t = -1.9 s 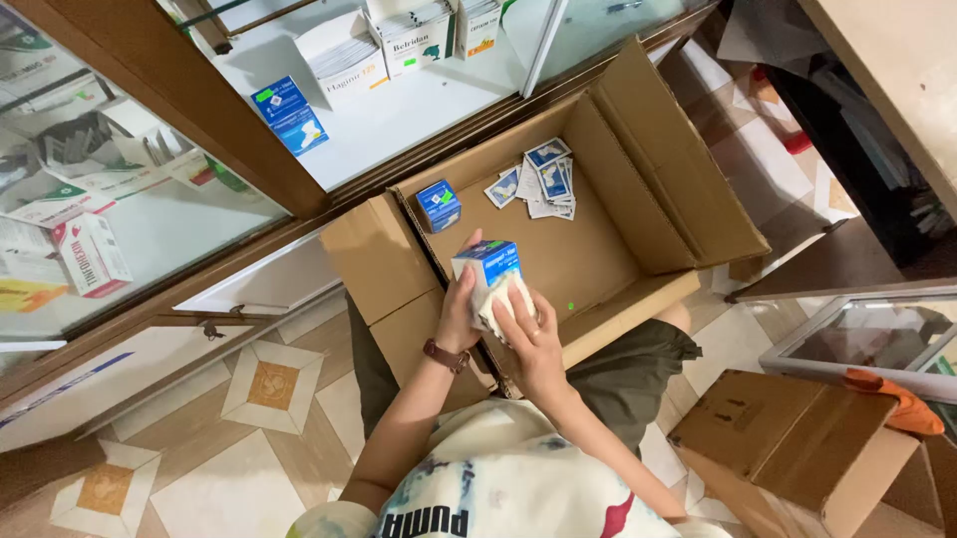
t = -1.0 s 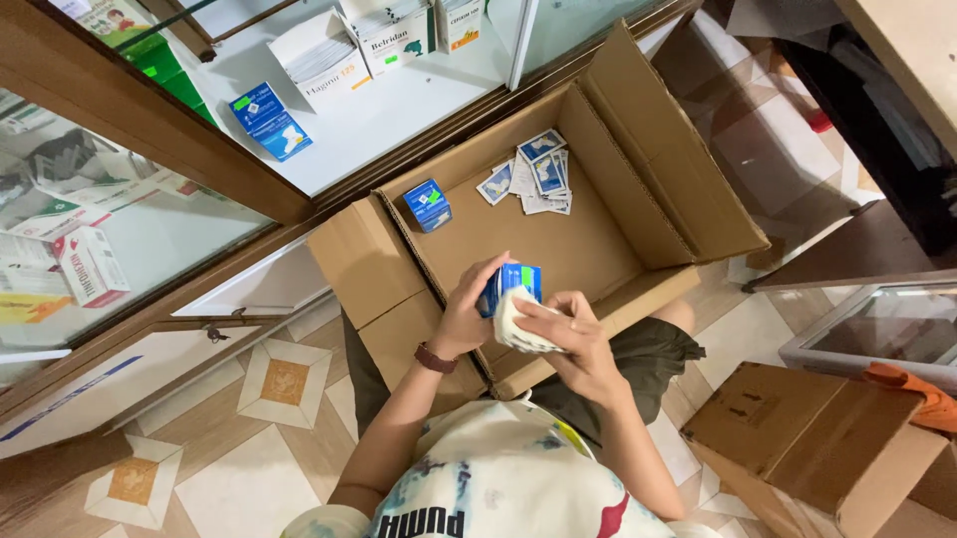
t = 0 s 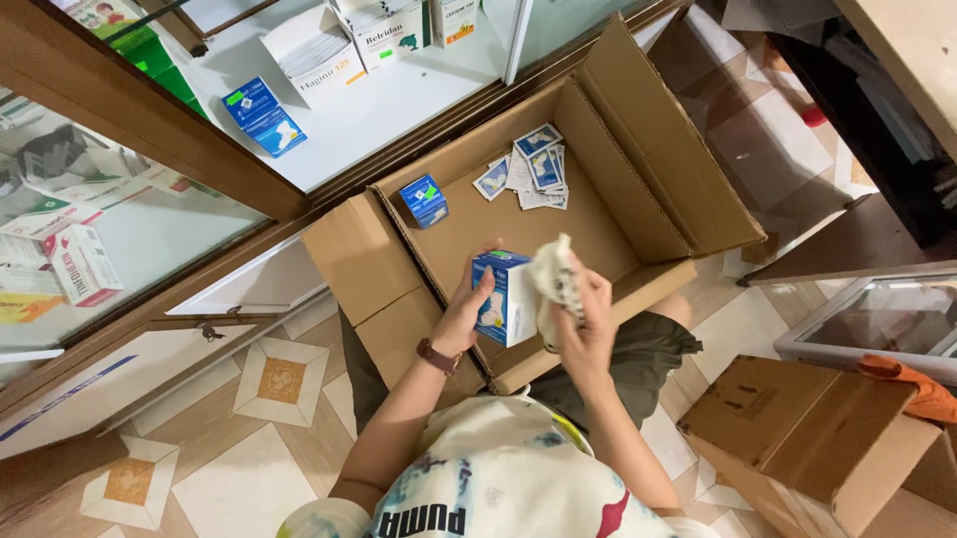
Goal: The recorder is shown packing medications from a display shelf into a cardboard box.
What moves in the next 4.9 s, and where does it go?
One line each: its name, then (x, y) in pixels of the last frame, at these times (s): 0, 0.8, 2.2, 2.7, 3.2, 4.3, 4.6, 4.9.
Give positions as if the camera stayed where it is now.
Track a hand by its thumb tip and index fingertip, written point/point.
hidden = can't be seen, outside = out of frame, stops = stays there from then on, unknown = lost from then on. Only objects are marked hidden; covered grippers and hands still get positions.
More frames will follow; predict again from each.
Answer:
blue and white medicine box: (504, 296) (500, 280) (510, 269) (532, 285) (522, 303) (545, 282) (524, 290) (507, 278)
cream cloth with dark pattern: (555, 284) (525, 277) (528, 343) (549, 346) (540, 360) (544, 354) (538, 354) (543, 327)
left hand: (487, 271)/(499, 245) (485, 267)/(485, 239) (498, 289)/(483, 235) (503, 299)/(506, 256) (484, 310)/(496, 273) (482, 266)/(468, 227) (524, 313)/(503, 258) (507, 305)/(493, 258)
right hand: (555, 302)/(563, 265) (530, 305)/(532, 264) (541, 304)/(528, 290) (553, 308)/(544, 294) (540, 328)/(532, 307) (563, 320)/(540, 295) (547, 316)/(540, 296) (539, 305)/(552, 272)

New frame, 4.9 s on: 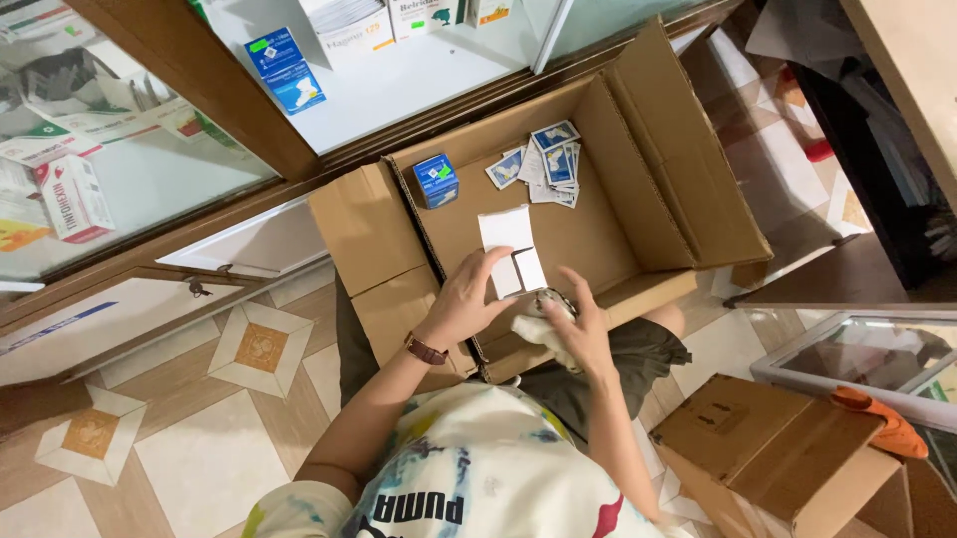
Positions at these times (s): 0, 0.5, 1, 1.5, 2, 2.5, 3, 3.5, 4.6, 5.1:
blue and white medicine box: (516, 271) (517, 275) (516, 273) (513, 277) (516, 283) (518, 262) (423, 60) stops
cream cloth with dark pattern: (544, 323) (537, 309) (545, 324) (523, 320) (509, 336) (518, 317) (519, 319) (517, 319) (511, 296) (509, 322)
left hand: (513, 298)/(506, 249) (513, 306)/(504, 256) (509, 302)/(478, 259) (500, 304)/(479, 262) (505, 292)/(478, 262) (514, 288)/(487, 252) (431, 92)/(390, 44) (429, 99)/(377, 35) (522, 295)/(514, 259) (512, 323)/(519, 302)
right hand: (543, 301)/(558, 270) (537, 292)/(550, 280) (558, 281)/(555, 282) (548, 295)/(559, 262) (520, 305)/(530, 281) (534, 286)/(544, 258) (530, 306)/(536, 286) (531, 304)/(538, 287) (529, 291)/(532, 264) (520, 318)/(511, 303)

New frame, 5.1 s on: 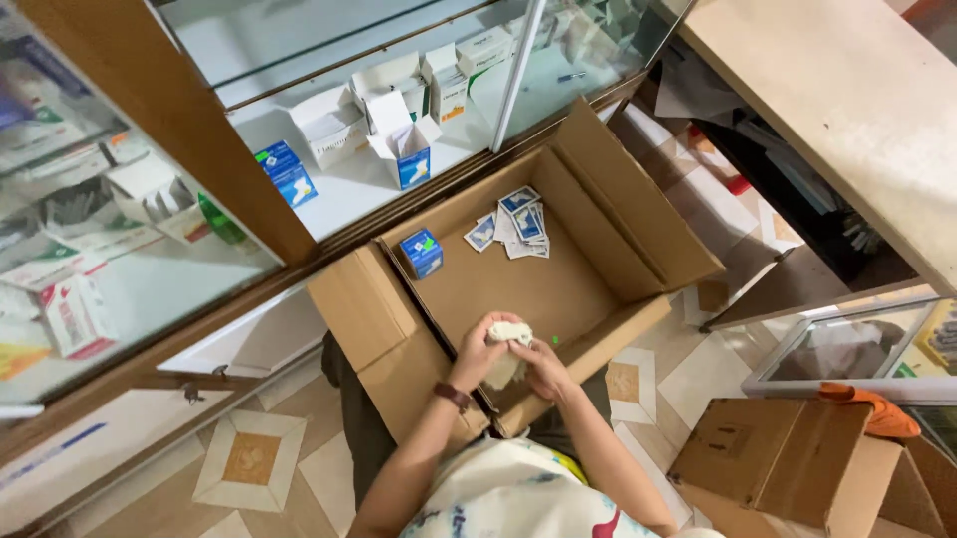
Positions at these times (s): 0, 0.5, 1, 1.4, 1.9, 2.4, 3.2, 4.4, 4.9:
cream cloth with dark pattern: (507, 344) (511, 337) (539, 290) (542, 279) (551, 275) (563, 281) (525, 252) stops
blue and white sachet: hidden hidden hidden hidden hidden (514, 208) (513, 242) stops
left hand: (510, 341)/(513, 321) (501, 324)/(493, 296) (519, 234)/(520, 223) (527, 213)/(522, 194) (519, 254)/(513, 226) (506, 222)/(508, 221) (506, 241)/(516, 225) (499, 238)/(519, 229) (505, 235)/(520, 221)
right hand: (516, 340)/(506, 331) (522, 320)/(518, 308) (546, 267)/(554, 258) (543, 261)/(551, 259) (555, 256)/(564, 253) (573, 273)/(577, 260) (522, 273)/(530, 253) (515, 266)/(521, 238) (521, 258)/(532, 241)

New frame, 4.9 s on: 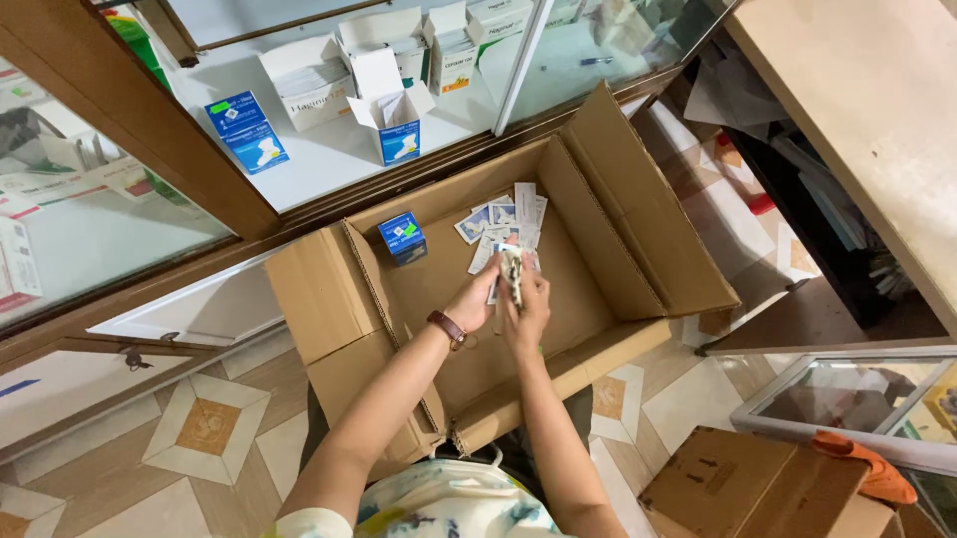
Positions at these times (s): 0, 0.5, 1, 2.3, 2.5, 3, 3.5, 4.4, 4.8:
cream cloth with dark pattern: (511, 272) (523, 309) (519, 278) (493, 326) (493, 326) (491, 326) (491, 317) (526, 316) (535, 309)
blue and white sachet: (504, 267) (480, 258) (498, 278) (424, 155) (386, 96) (395, 121) (390, 121) (381, 120) (381, 120)
left hand: (495, 257)/(513, 239) (469, 240)/(486, 233) (494, 258)/(517, 259) (395, 141)/(389, 138) (359, 83)/(351, 84) (385, 113)/(387, 113) (400, 107)/(402, 100) (534, 258)/(532, 229) (525, 286)/(517, 249)
right hand: (511, 282)/(524, 264) (524, 304)/(525, 290) (514, 281)/(525, 265) (491, 327)/(494, 304) (491, 328)/(494, 305) (489, 327)/(493, 302) (488, 319)/(493, 299) (527, 314)/(529, 309) (537, 306)/(537, 299)

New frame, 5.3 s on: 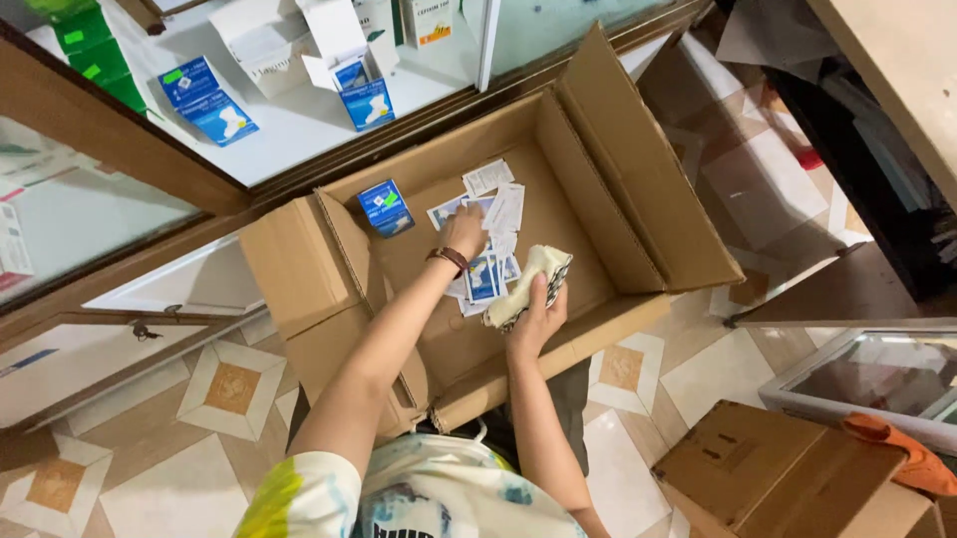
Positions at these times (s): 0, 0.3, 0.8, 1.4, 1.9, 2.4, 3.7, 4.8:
cream cloth with dark pattern: (529, 284) (531, 288) (523, 290) (497, 265) (516, 261) (444, 269) (434, 264) (479, 281)
blue and white sachet: hidden hidden (491, 241) (476, 263) (470, 253) (450, 231) (436, 217) (427, 221)
left hand: (490, 235)/(482, 215) (496, 277)/(478, 239) (489, 234)/(474, 233) (469, 231)/(496, 243) (463, 242)/(489, 231) (431, 214)/(461, 195) (432, 201)/(459, 185) (429, 207)/(457, 196)
right hand: (540, 276)/(539, 267) (543, 278)/(544, 268) (538, 276)/(537, 267) (492, 277)/(514, 251) (515, 256)/(521, 247) (449, 292)/(439, 257) (440, 286)/(428, 251) (489, 276)/(485, 265)

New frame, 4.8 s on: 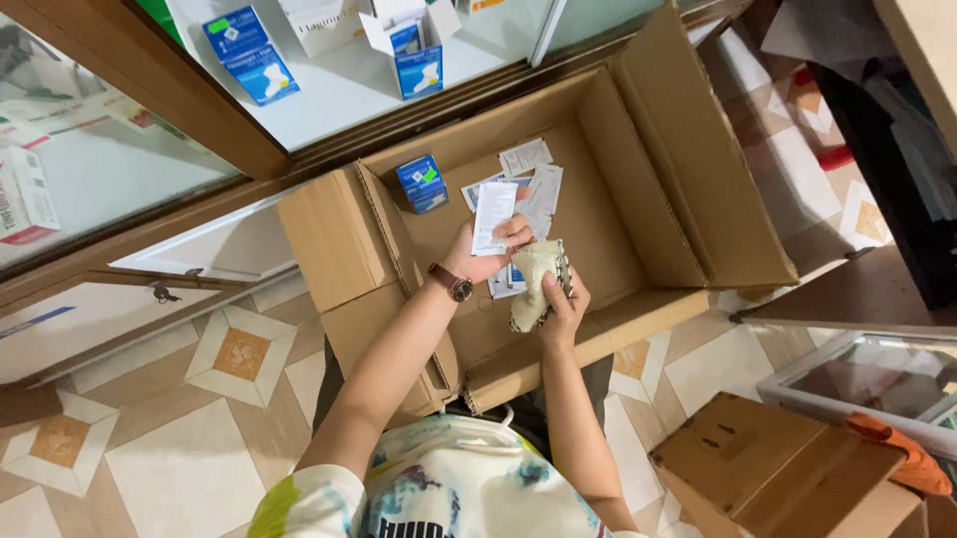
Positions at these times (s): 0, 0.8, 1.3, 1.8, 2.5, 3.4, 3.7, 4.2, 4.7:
cream cloth with dark pattern: (538, 281) (542, 286) (545, 296) (542, 296) (533, 315) (540, 313) (540, 314) (561, 296) (508, 272)
blue and white sachet: (493, 218) (471, 212) (432, 115) (430, 46) hidden hidden hidden hidden hidden
blue and white sachet: hidden hidden hidden hidden hidden hidden (508, 255) (526, 247) (519, 238)
left hand: (497, 204)/(527, 195) (458, 188)/(455, 172) (398, 97)/(395, 83) (400, 53)/(397, 35) (423, 28)/(424, 36) (506, 264)/(489, 231) (495, 252)/(491, 226) (514, 264)/(507, 255) (474, 230)/(524, 223)
right hand: (551, 276)/(545, 264) (550, 277)/(546, 277) (555, 286)/(550, 284) (551, 285)/(547, 281) (535, 306)/(533, 308) (544, 309)/(547, 306) (543, 308)/(547, 305) (566, 292)/(565, 283) (514, 299)/(515, 263)

